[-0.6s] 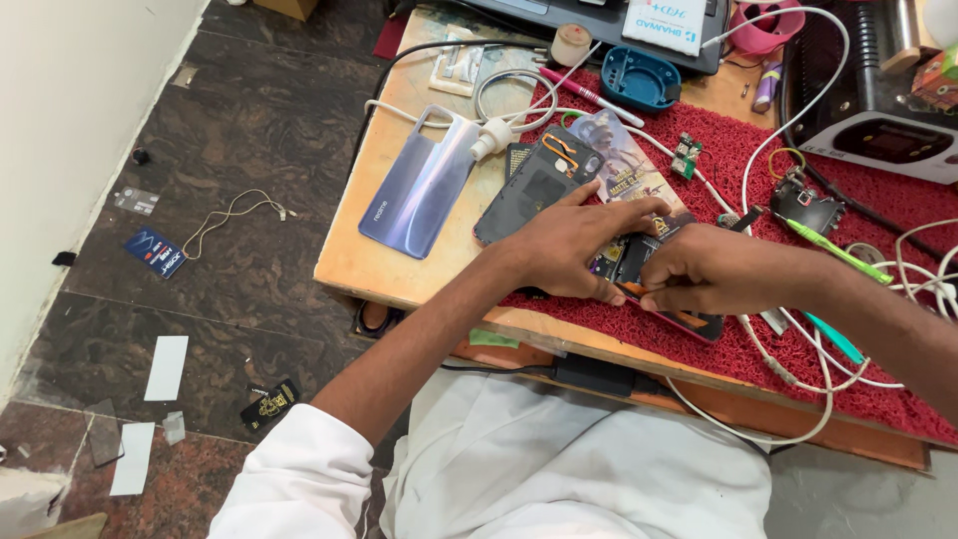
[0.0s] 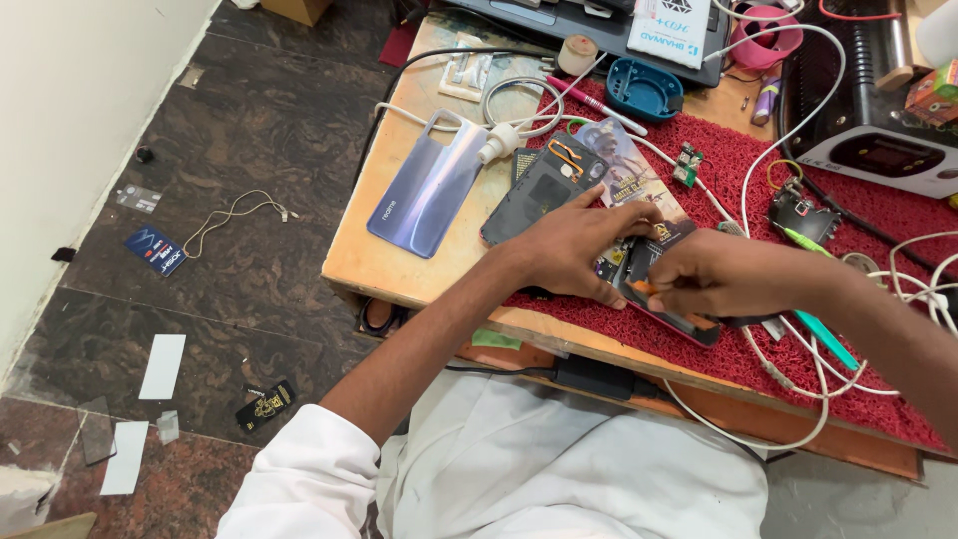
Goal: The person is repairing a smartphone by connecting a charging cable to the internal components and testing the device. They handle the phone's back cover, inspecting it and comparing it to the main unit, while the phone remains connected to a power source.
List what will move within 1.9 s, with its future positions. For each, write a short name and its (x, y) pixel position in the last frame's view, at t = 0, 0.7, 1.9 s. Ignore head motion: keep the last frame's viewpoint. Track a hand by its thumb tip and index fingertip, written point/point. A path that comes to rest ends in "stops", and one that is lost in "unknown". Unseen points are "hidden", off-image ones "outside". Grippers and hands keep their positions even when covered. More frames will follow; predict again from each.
left hand: (617, 312)/(655, 212) (622, 262)/(631, 218) (617, 263)/(625, 175)
right hand: (656, 307)/(690, 307) (665, 303)/(674, 288) (651, 243)/(633, 230)

